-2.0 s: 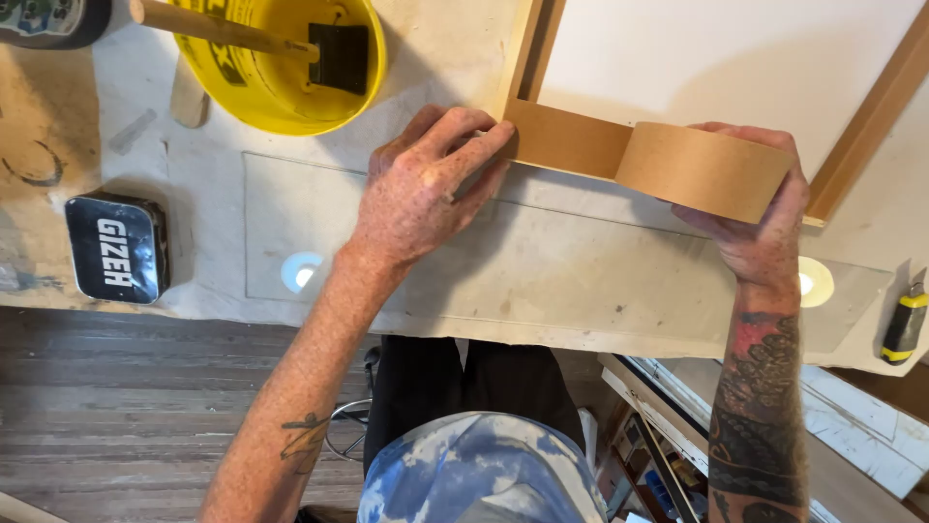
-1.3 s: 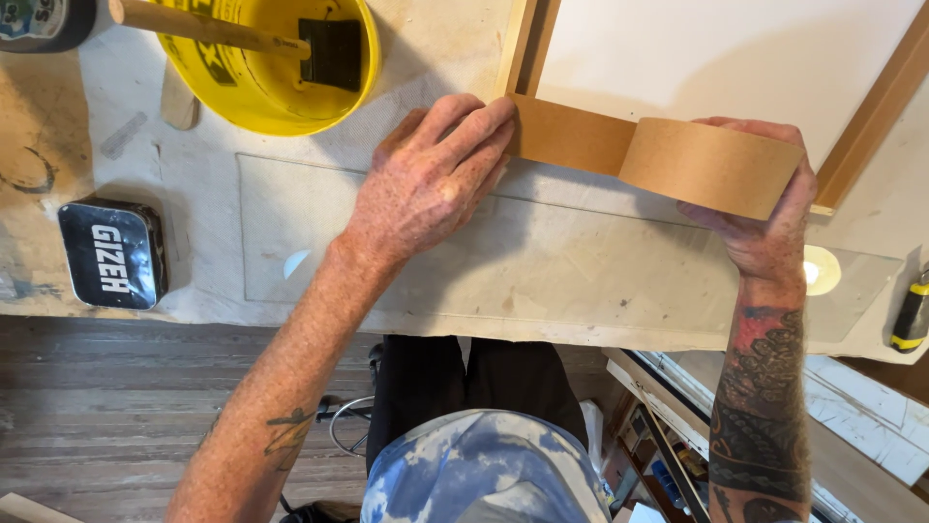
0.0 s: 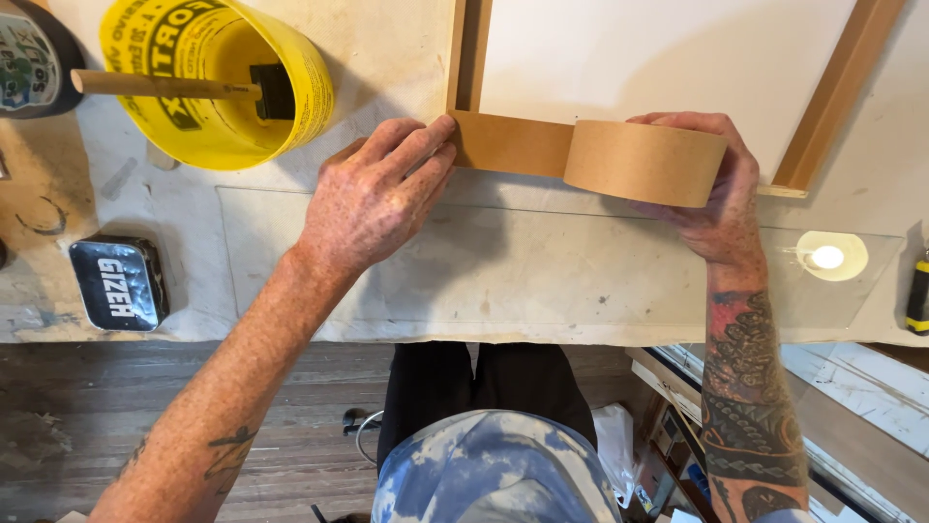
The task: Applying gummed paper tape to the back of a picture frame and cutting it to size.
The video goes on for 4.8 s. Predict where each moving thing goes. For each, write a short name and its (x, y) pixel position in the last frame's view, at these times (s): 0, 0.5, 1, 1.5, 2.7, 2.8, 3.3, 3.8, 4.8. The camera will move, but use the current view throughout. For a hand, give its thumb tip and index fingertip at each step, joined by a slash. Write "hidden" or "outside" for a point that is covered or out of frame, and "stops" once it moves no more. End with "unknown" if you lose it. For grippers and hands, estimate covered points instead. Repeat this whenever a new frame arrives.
roll of brown paper tape: (644, 163) (759, 171) outside outside (920, 201) outside outside outside outside
strip of brown paper tape: (511, 145) (567, 152) (678, 166) (662, 168) (657, 171) (668, 172) (722, 173) (716, 187) outside
left hand: (439, 153)/(444, 149) (469, 153)/(465, 152) (468, 164)/(472, 157) (425, 171)/(431, 159) (466, 168)/(469, 169) (473, 172)/(475, 165) (634, 185)/(691, 149) (777, 199)/(768, 172) outside
right hand: (631, 198)/(666, 126) (721, 215)/(759, 134) (910, 226)/outside (904, 217)/outside (866, 215)/(911, 166) (871, 219)/(916, 167) outside outside outside

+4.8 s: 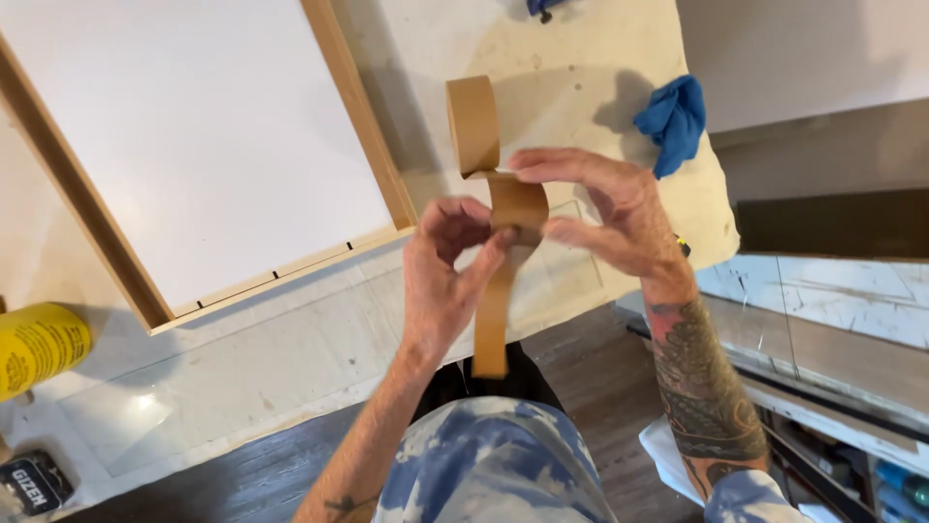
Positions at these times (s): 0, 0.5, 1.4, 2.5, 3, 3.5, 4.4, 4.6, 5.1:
strip of brown paper tape: (495, 298) (482, 240) (494, 225) (502, 254) (490, 228) stops
yellow and black utility knife: (682, 244) (682, 244) (682, 244) (682, 244) (628, 218) (587, 158) (566, 187) stops
left hand: (519, 236)/(494, 215) (509, 141)/(499, 121) (504, 137)/(503, 133) (513, 177)/(511, 172) (468, 121)/(469, 101) (469, 113)/(468, 106) (457, 110)/(460, 107) stops
right hand: (527, 230)/(514, 175) (522, 142)/(527, 116) (565, 142)/(563, 124) (514, 175)/(526, 166) (621, 236)/(635, 202) (593, 165)/(586, 134) (577, 188)/(566, 171) stops

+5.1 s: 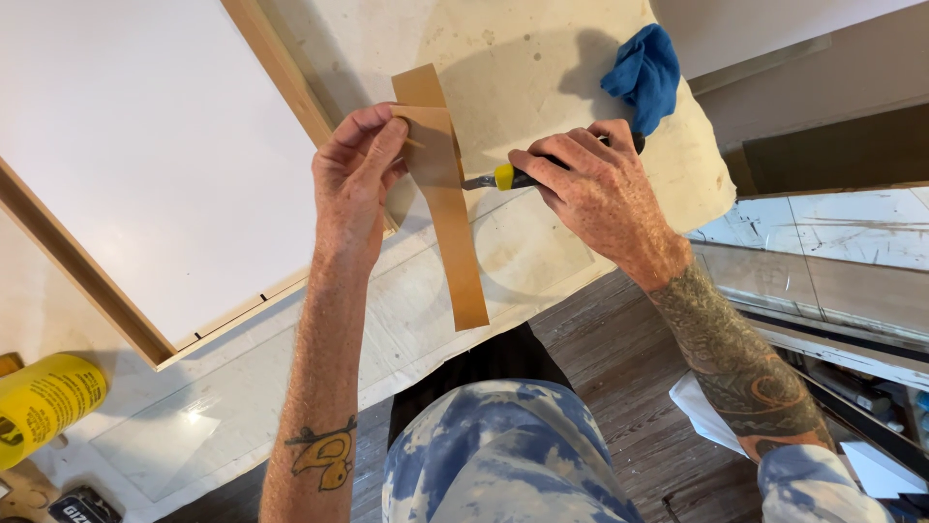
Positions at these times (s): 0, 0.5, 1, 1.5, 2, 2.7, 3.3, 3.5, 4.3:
strip of brown paper tape: (451, 227) (444, 240) (438, 234) (440, 228) (445, 230) (443, 236) (477, 279) (478, 326) (459, 274)
yellow and black utility knife: (527, 173) (528, 115) (517, 90) (579, 108) (543, 145) (506, 300) (583, 367) (589, 413) (554, 177)
left hand: (400, 121)/(401, 114) (447, 145)/(428, 119) (451, 142)/(433, 117) (416, 129)/(428, 126) (399, 119)/(404, 144) (396, 139)/(399, 128) (381, 167)/(387, 157) (391, 193)/(384, 179) (421, 206)/(415, 182)
right hand: (540, 171)/(518, 161) (534, 114)/(513, 79) (547, 91)/(511, 53) (592, 130)/(581, 73) (553, 161)/(536, 122) (467, 318)/(494, 305) (547, 402)/(570, 380) (548, 463)/(573, 429) (565, 177)/(516, 134)

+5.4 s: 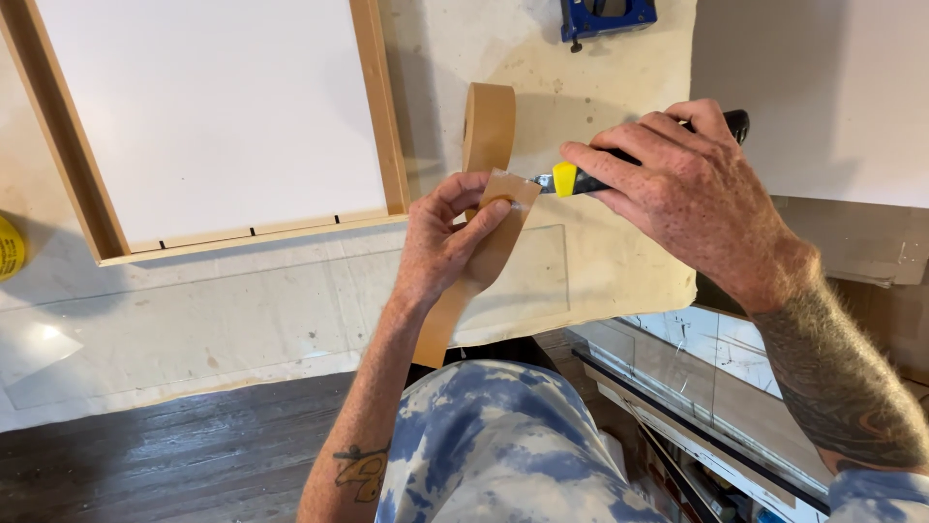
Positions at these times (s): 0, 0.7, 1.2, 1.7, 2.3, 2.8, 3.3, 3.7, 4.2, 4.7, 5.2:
roll of brown paper tape: (489, 126) (489, 126) (489, 126) (489, 126) (489, 126) (489, 126) (489, 126) (498, 114) (491, 138) (557, 109) (575, 104)
strip of brown paper tape: (476, 276) (476, 276) (469, 279) (463, 271) (464, 277) (454, 256) (450, 236) (438, 245) (434, 262) (448, 257) (471, 308)
yellow and black utility knife: (595, 174) (606, 175) (649, 176) (619, 202) (576, 180) (642, 200) (610, 242) (615, 261) stops
left hand: (504, 207)/(506, 187) (506, 212)/(503, 201) (507, 215)/(508, 195) (496, 211)/(501, 191) (503, 217)/(504, 199) (501, 187)/(490, 172) (514, 168)/(505, 145) (499, 173)/(486, 141) (458, 199)/(445, 168) (458, 216)/(448, 201) (484, 209)/(434, 151)
right hand: (591, 173)/(569, 148) (607, 183)/(579, 144) (644, 192)/(639, 141) (616, 208)/(601, 171) (570, 187)/(549, 150) (618, 200)/(642, 165) (596, 241)/(622, 206) (535, 134)/(558, 118) (498, 145)/(496, 88) (568, 106)/(603, 88) (564, 211)/(554, 181)

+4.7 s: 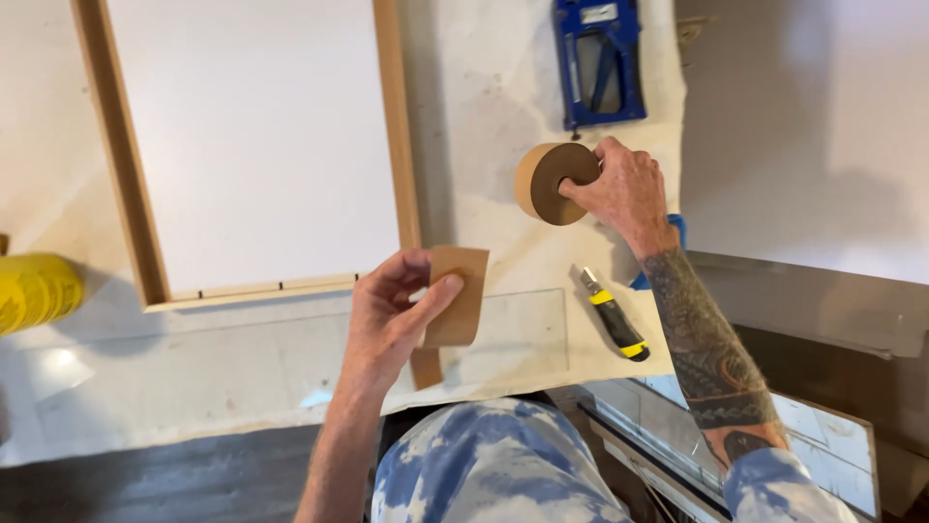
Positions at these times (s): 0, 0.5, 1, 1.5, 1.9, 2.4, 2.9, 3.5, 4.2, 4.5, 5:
strip of brown paper tape: (453, 317) (473, 370) (439, 430) (390, 451) (338, 393) (305, 370) (305, 370) (305, 370) (305, 370) (305, 370) (319, 367)
yellow plastic cup: (38, 292) (38, 292) (38, 292) (38, 292) (38, 292) (38, 292) (42, 287) (86, 285) (60, 292) (43, 291) (29, 304)
black foam brush with wooden handle: hidden outside outside outside outside outside outside outside outside outside (277, 402)
left hand: (462, 287)/(455, 273) (483, 290)/(443, 242) (406, 401)/(409, 401) (220, 517)/(221, 508) (177, 463)/(173, 449) (108, 435)/(46, 419) (54, 320)/outside (102, 324)/outside (62, 321)/outside (37, 325)/outside (160, 416)/(159, 410)
right hand: (566, 185)/(597, 170) (554, 287)/(545, 262) (434, 405)/(429, 372) outside (443, 410)/(441, 372) (324, 396)/(328, 374) outside outside outside outside (283, 406)/(286, 394)

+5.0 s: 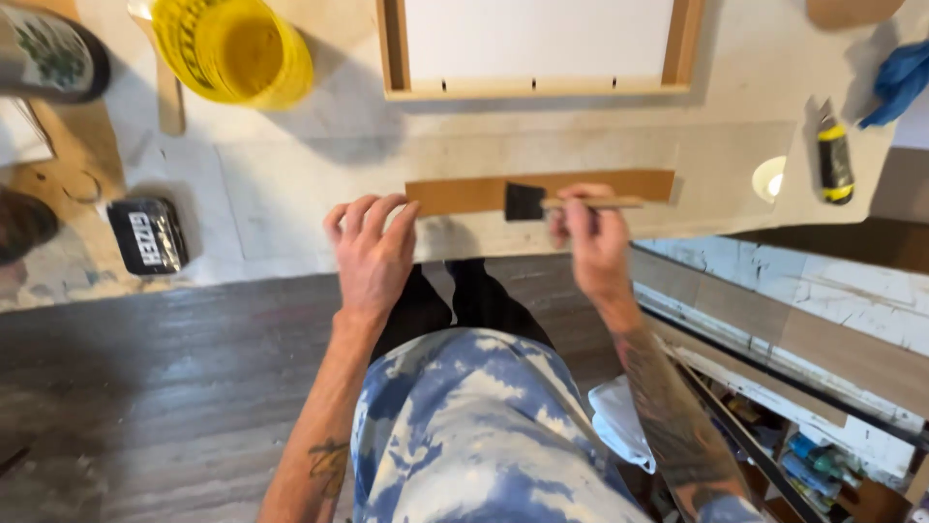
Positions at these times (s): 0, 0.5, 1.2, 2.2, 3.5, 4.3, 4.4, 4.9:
strip of brown paper tape: (540, 189) (543, 186) (525, 185) (530, 184) (477, 177) (539, 161) (545, 161) (549, 159)
black foam brush with wooden handle: (559, 202) (498, 199) (639, 193) (554, 198) (517, 204) (447, 206) (464, 202) (436, 214)
left hand: (412, 218)/(418, 209) (418, 204)/(422, 202) (422, 206)/(426, 200) (418, 207)/(419, 200) (600, 240)/(564, 218) (573, 213)/(552, 190) stops
right hand: (574, 203)/(564, 195) (496, 200)/(490, 193) (644, 190)/(636, 185) (549, 203)/(547, 195) (510, 207)/(518, 197) (444, 207)/(463, 197) (468, 209)/(479, 189) (440, 222)/(452, 202)

